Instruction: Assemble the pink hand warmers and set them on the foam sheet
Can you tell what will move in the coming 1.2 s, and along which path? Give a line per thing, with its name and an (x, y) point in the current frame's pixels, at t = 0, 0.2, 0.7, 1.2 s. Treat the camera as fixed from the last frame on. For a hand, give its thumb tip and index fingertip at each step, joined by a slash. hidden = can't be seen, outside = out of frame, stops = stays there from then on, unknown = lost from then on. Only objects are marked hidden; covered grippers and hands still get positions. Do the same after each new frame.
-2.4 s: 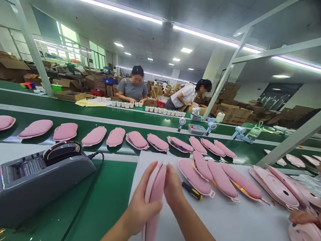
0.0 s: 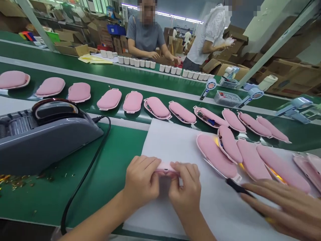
pink hand warmer: (165, 171) (165, 173) (175, 156) (182, 109)
left hand: (156, 168)/(162, 168) (159, 172)/(162, 166) (160, 124)/(158, 126) (162, 99)/(157, 98)
right hand: (178, 172)/(169, 168) (174, 173)/(170, 168) (199, 161)/(195, 156) (186, 104)/(187, 104)

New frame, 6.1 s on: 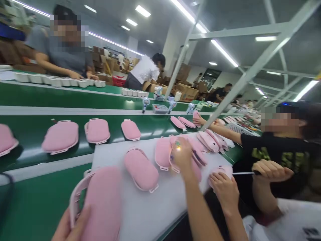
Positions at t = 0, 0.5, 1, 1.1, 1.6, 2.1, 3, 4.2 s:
pink hand warmer: hidden (74, 191) (117, 212) (119, 216) (119, 221) (118, 227) (123, 226) (127, 214)
right hand: (208, 172)/(202, 168) (233, 173)/(224, 178) (135, 209)/(135, 183) (133, 210)/(130, 188) (132, 214)/(117, 215) (118, 197)/(114, 206) (122, 206)/(118, 220) (143, 193)/(132, 194)

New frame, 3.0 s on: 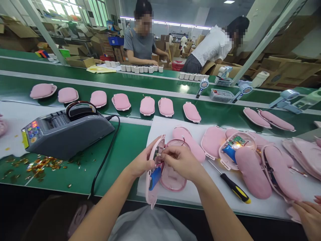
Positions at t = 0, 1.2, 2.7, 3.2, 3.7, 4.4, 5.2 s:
pink hand warmer: (164, 169) (167, 163) (170, 166) (169, 166) (166, 147) (164, 149) (167, 148)
left hand: (154, 164)/(164, 136) (166, 153)/(168, 137) (167, 153)/(168, 138) unknown
right hand: (165, 157)/(161, 163) (183, 157)/(173, 153) (172, 159)/(172, 166) (168, 153)/(167, 153) (168, 153)/(165, 147) (166, 165)/(175, 151) (174, 158)/(177, 144)

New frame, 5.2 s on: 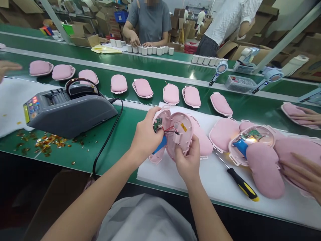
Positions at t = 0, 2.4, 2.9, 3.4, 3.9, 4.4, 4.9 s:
pink hand warmer: (171, 135) hidden (165, 168) (158, 182) (157, 167) (148, 146) (151, 140)

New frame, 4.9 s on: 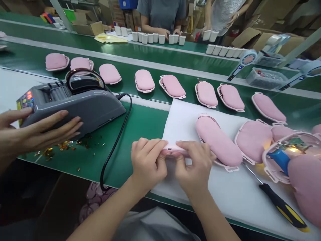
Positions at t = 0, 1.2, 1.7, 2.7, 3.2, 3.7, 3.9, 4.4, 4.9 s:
pink hand warmer: (172, 151) (202, 83) stops
pink hand warmer: (173, 86) (181, 77) (174, 175) (178, 175) (176, 175) (181, 183) (180, 179) (180, 177) (179, 176)
left hand: (160, 150)/(167, 146) (187, 89)/(175, 76) (175, 135)/(178, 138) (186, 130)/(192, 140) (183, 130)/(190, 144) (189, 136)/(194, 154) (187, 139)/(191, 142) (190, 141)/(191, 140) unknown
right hand: (181, 152)/(177, 150) (190, 73)/(190, 70) (194, 162)/(188, 150) (187, 160)/(179, 161) (196, 155)/(188, 159) (183, 153)/(178, 161) (180, 158)/(183, 163) (183, 158)/(183, 161) (186, 150)/(184, 153)

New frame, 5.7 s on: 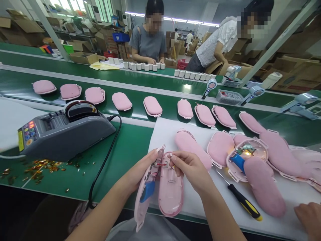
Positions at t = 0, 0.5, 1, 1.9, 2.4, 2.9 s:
pink hand warmer: (160, 185) (161, 186) (160, 186) (162, 183) (161, 168) (161, 167)
left hand: (160, 151)/(169, 154) (163, 155)/(171, 154) (163, 155)/(170, 151) (160, 147)/(167, 146) (153, 148)/(160, 143) (148, 157)/(150, 137)
right hand: (170, 155)/(167, 162) (164, 171)/(166, 175) (166, 171)/(171, 178) (174, 161)/(172, 156) (172, 169)/(178, 159) (172, 173)/(177, 156)

